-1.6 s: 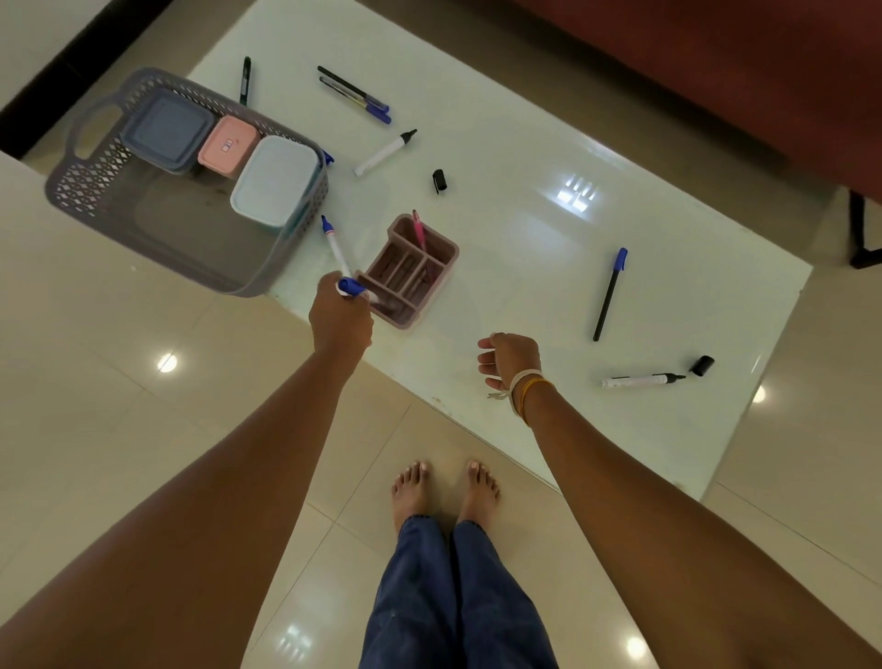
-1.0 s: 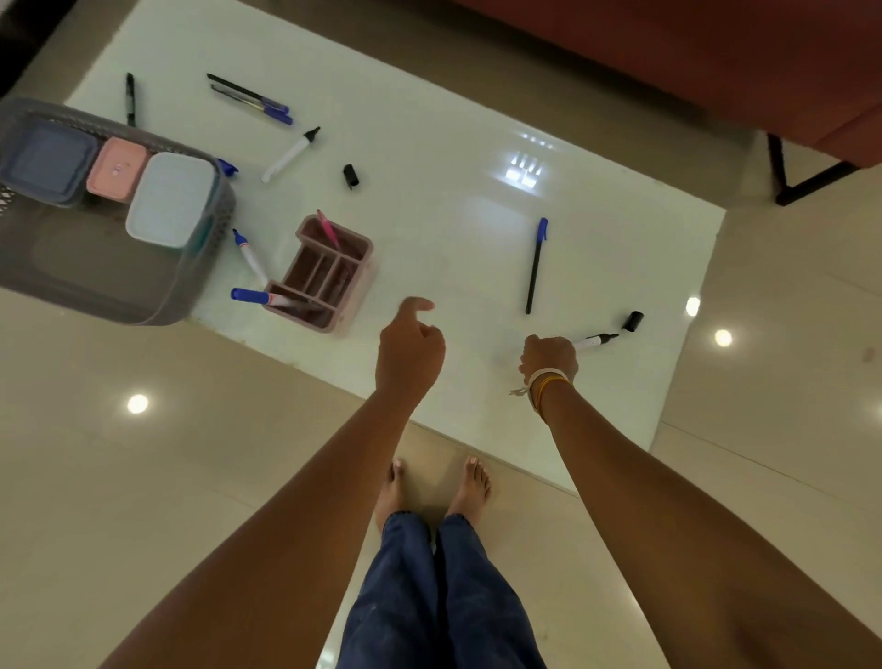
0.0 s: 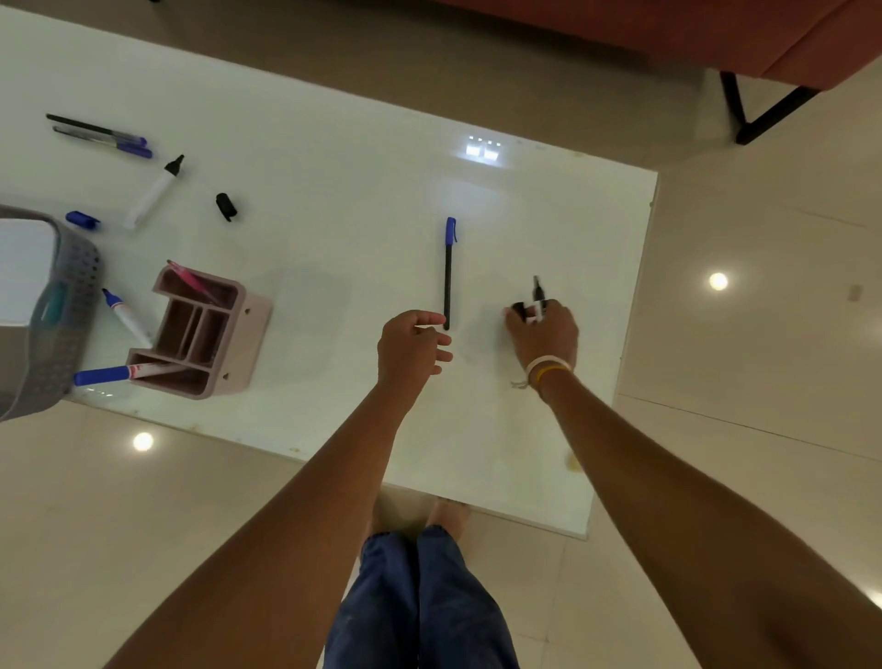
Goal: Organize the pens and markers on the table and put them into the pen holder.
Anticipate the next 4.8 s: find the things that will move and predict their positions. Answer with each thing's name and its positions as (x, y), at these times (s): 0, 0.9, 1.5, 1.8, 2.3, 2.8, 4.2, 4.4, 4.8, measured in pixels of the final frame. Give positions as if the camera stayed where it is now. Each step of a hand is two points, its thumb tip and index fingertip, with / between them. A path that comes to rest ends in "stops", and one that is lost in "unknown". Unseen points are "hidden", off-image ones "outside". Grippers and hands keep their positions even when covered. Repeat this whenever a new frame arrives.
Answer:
white marker with black tip: (539, 302) (362, 291) (343, 292) (350, 323) (195, 327) (208, 369) (227, 376) stops
black marker cap: (520, 310) (347, 281) (331, 274) (337, 275) (186, 278) (197, 368) (178, 365) stops
white marker with blue tip: (127, 317) (127, 317) (127, 317) (127, 317) (127, 317) (127, 317) (158, 293) (152, 306) (131, 274)
blue marker cap: (83, 221) (83, 221) (83, 221) (83, 221) (83, 221) (83, 221) (83, 221) (88, 208) (100, 179)
left hand: (431, 334)/(445, 320) (331, 257)/(338, 248) (277, 244)/(332, 253) (262, 302)/(297, 321) (174, 400)/(189, 399) (146, 400)/(175, 389) (125, 284)/(139, 298) (108, 277)/(131, 291) (68, 253)/(92, 262)
right hand: (503, 309)/(519, 318) (356, 283)/(359, 289) (313, 240)/(331, 307) (322, 250)/(336, 309) (154, 303)/(174, 312) (170, 388)/(180, 367) (107, 220)/(79, 198) (86, 222)/(84, 221) (66, 193)/(89, 181)

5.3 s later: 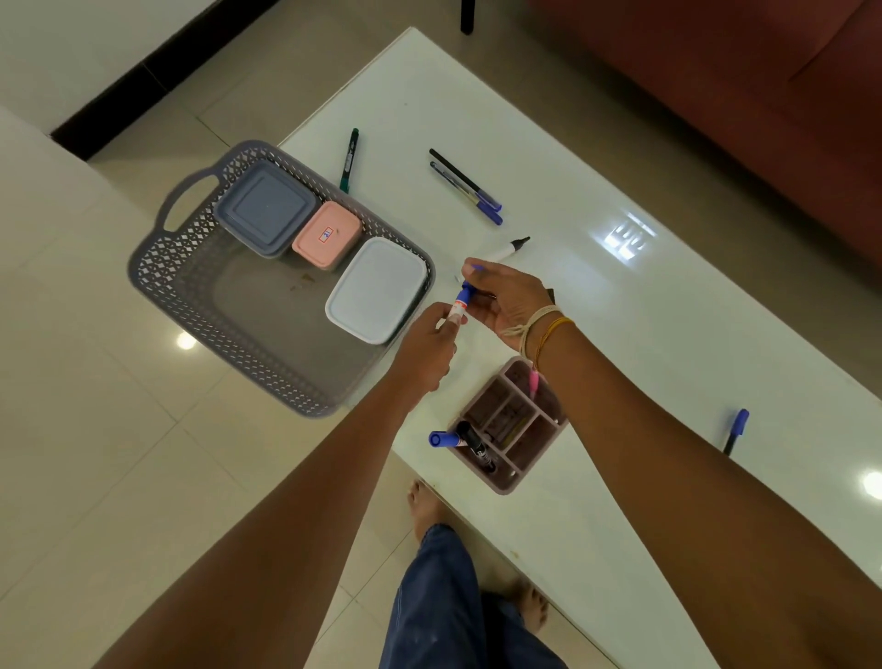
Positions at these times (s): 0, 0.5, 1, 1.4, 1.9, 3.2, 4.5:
pink pen holder: (506, 426) (506, 426) (508, 426) (511, 429) (510, 436) (488, 366) (488, 366)
white marker with blue tip: (453, 321) (452, 310) (535, 322) (534, 338) (463, 309) stops
blue marker cap: (471, 279) (459, 287) (569, 278) (556, 303) (462, 296) stops
white marker with black tip: (502, 254) (502, 254) (502, 254) (502, 254) (502, 254) (506, 251) (488, 212)
black marker cap: (551, 295) (551, 295) (551, 295) (551, 295) (551, 295) (527, 247) (524, 182)
left hand: (452, 311)/(465, 324) (455, 301)/(472, 319) (466, 399)/(471, 391) (464, 418)/(472, 403) (467, 438)/(468, 415) (498, 248)/(491, 236) (475, 219)/(479, 226)
right hand: (464, 272)/(462, 268) (453, 269)/(452, 265) (552, 280)/(558, 274) (537, 312)/(551, 305) (558, 343)/(546, 371) (535, 237)/(540, 243) (488, 189)/(513, 169)

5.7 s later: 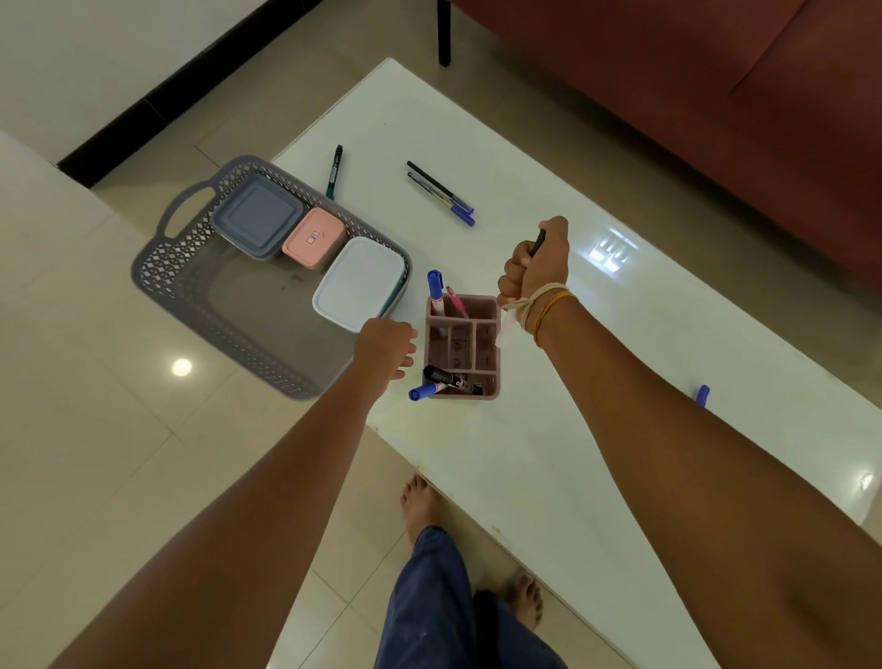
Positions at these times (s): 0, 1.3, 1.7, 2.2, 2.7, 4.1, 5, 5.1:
pink pen holder: (462, 348) (462, 348) (464, 346) (534, 363) (528, 372) stops
white marker with black tip: (518, 290) (552, 320) stops
black marker cap: (537, 243) (550, 307) stops
black pen with blue cap: (701, 396) (701, 396) (701, 396) (676, 414) (589, 205) (596, 321) stops
silver pen with blue cap: (441, 199) (441, 199) (441, 199) (441, 199) (441, 199) (441, 199) (432, 203) (422, 215)
left hand: (409, 333)/(417, 339) (413, 328)/(421, 333) (447, 365)/(440, 358) (520, 385)/(503, 365) (442, 277)/(451, 276) (425, 282)/(445, 275) (381, 227)/(383, 224) (383, 227)/(385, 225)
right hand: (536, 230)/(529, 263) (523, 290)/(504, 289) (637, 414)/(632, 410) (656, 436)/(663, 437) (595, 251)/(581, 222) (567, 284)/(570, 251) (454, 233)/(464, 226) (448, 238)/(455, 234)

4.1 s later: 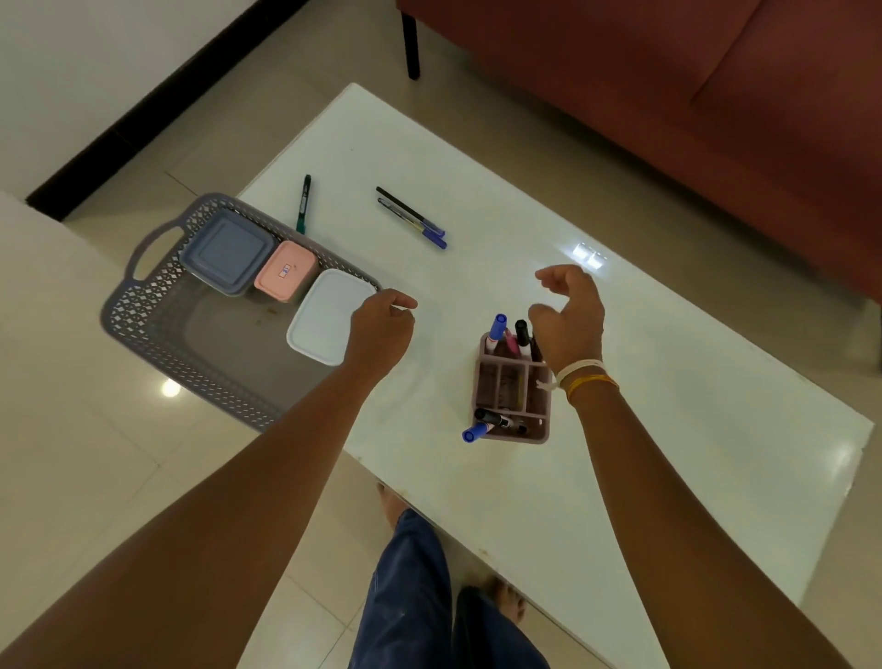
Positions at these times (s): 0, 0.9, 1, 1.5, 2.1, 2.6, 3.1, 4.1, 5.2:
silver pen with blue cap: (412, 223) (401, 226) (392, 239) (447, 236) (582, 309) (553, 331) (535, 341) hidden hidden
black pen with blue cap: (411, 211) (411, 211) (411, 211) (411, 211) (411, 211) (411, 211) (411, 211) (410, 212) (447, 253)
left hand: (396, 315)/(415, 306) (352, 259)/(355, 253) (353, 258)/(356, 254) (388, 271)/(400, 270) (473, 395)/(465, 372) (470, 406)/(466, 385) (465, 380)/(462, 368) (380, 294)/(376, 262) (436, 380)/(443, 369)
right hand: (534, 312)/(534, 279) (426, 257)/(436, 249) (420, 262)/(427, 258) (487, 192)/(489, 202) (620, 255)/(621, 264) (563, 297)/(564, 303) (545, 320)/(529, 337) (429, 251)/(438, 223) (471, 279)/(469, 295)

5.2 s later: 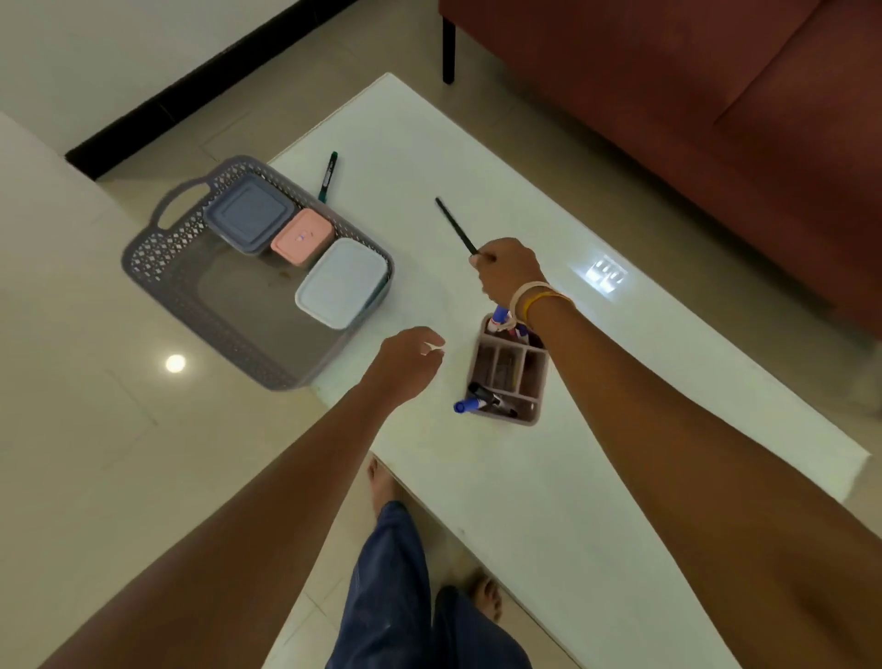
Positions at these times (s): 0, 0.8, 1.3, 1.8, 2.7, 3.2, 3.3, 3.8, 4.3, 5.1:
pink pen holder: (507, 371) (507, 371) (507, 371) (507, 371) (507, 371) (507, 371) (507, 371) (507, 371) (507, 371) (476, 352)
white marker with blue cap: (471, 406) (471, 406) (471, 406) (471, 406) (471, 406) (471, 406) (471, 406) (471, 406) (471, 406) (432, 396)
white marker with black tip: (495, 401) (495, 401) (495, 401) (495, 401) (495, 401) (495, 401) (495, 401) (495, 401) (495, 401) (457, 389)
black marker cap: (478, 390) (478, 390) (478, 390) (478, 390) (478, 390) (478, 390) (478, 390) (478, 390) (478, 390) (444, 385)
white marker with blue tip: (498, 321) (498, 321) (498, 321) (498, 321) (498, 321) (498, 321) (498, 321) (498, 321) (498, 321) (459, 292)
blue marker cap: (500, 314) (500, 314) (500, 314) (500, 314) (500, 314) (500, 314) (500, 314) (500, 314) (500, 314) (462, 280)
white marker with black tip: (522, 326) (522, 326) (522, 326) (522, 326) (522, 326) (522, 326) (522, 326) (522, 326) (522, 326) (485, 300)
black marker cap: (519, 314) (519, 314) (519, 314) (519, 314) (519, 314) (519, 314) (519, 314) (519, 314) (519, 314) (481, 287)
black pen with blue cap: (554, 341) (554, 341) (554, 341) (554, 341) (554, 341) (554, 341) (554, 341) (554, 341) (554, 341) (524, 317)
silver pen with blue cap: hidden (524, 326) (524, 326) (524, 326) (524, 326) (524, 326) (524, 326) (524, 326) (524, 326) (488, 298)
black pen with blue cap: (459, 230) (540, 391) (490, 386) (490, 386) (490, 386) (490, 386) (490, 386) (490, 386) (490, 386) (455, 379)
green and black pen: (327, 177) (327, 177) (327, 177) (327, 177) (352, 210) (448, 223) (471, 240) (530, 353) (512, 409) (469, 399)
left hand: (434, 350)/(442, 342) (460, 436)/(455, 394) (363, 357)/(373, 333) (265, 282)/(274, 264) (256, 271)/(267, 256) (398, 316)/(410, 294) (428, 343)/(437, 319) (453, 395)/(458, 380) (451, 373)/(458, 373) (437, 371)/(435, 374)
right hand: (479, 257)/(475, 272) (533, 387)/(536, 393) (452, 283)/(454, 300) (352, 199)/(348, 213) (364, 204)/(371, 199) (448, 216)/(470, 170) (476, 234)/(498, 191) (526, 356)/(528, 324) (567, 362)/(560, 379) (489, 365)/(486, 369)

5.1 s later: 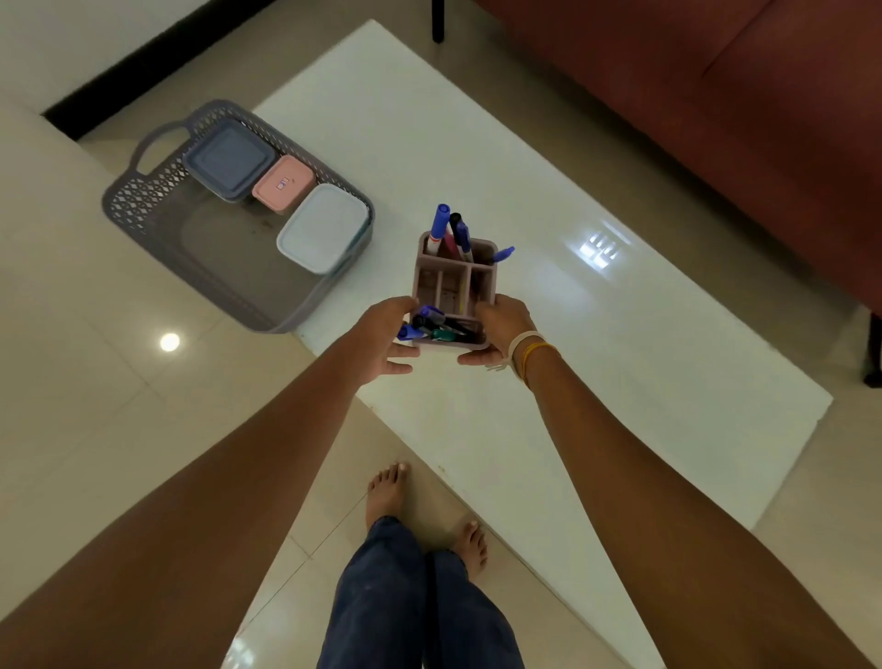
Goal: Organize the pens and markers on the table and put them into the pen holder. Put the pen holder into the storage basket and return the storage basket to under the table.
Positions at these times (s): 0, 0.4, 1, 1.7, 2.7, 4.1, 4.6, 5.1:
gray plastic storage basket: (238, 217) (238, 217) (238, 217) (238, 217) (222, 263) (202, 391) (310, 332) (359, 310)
pink pen holder: (453, 291) (323, 260) (220, 231) (230, 256) (233, 319) (167, 420) (270, 347) (317, 314)
white marker with blue cap: (409, 332) (284, 307) (201, 279) (230, 303) (254, 369) (154, 448) (248, 353) (292, 310)
white marker with black tip: (434, 326) (301, 294) (207, 267) (241, 284) hidden (157, 439) (258, 352) (301, 310)
black marker cap: (422, 321) (290, 291) (201, 266) (233, 288) hidden (153, 432) (255, 344) (299, 302)
white marker with blue tip: (437, 233) (266, 190) (165, 188) (178, 236) (171, 312) (138, 379) (264, 303) (319, 272)
blue marker cap: (440, 219) (257, 172) (149, 172) (163, 222) (152, 307) (127, 375) (259, 299) (316, 269)
white marker with black tip: (462, 240) (291, 188) (173, 176) (180, 217) (175, 292) (138, 388) (264, 319) (322, 289)
black marker cap: (458, 226) (280, 173) (162, 167) (172, 212) (164, 291) (137, 379) (265, 310) (323, 281)
black pen with blue cap: (500, 257) (335, 182) hidden hidden (203, 262) (164, 392) (282, 331) (333, 298)
silver pen with blue cap: (464, 237) (299, 181) (189, 165) (196, 205) hidden (159, 377) (285, 309) (338, 280)
black pen with blue cap: (431, 314) (297, 278) (202, 253) (226, 276) (241, 344) (158, 432) (258, 345) (302, 302)
green and black pen: (445, 334) (322, 295) (221, 262) (239, 267) (258, 337) (166, 440) (262, 356) (306, 315)
left hand: (414, 307)/(414, 314) (278, 285)/(294, 293) (182, 265)/(205, 271) (193, 288)/(213, 291) (201, 339)/(208, 340) (131, 461)/(130, 410) (245, 376)/(245, 344) (291, 321)/(299, 299)
right hand: (466, 304)/(464, 309) (341, 265)/(346, 270) (243, 229)/(249, 238) (246, 234)/(268, 246) (303, 337)/(319, 309) (194, 474)/(226, 449) (271, 382)/(300, 389) (325, 338)/(332, 339)

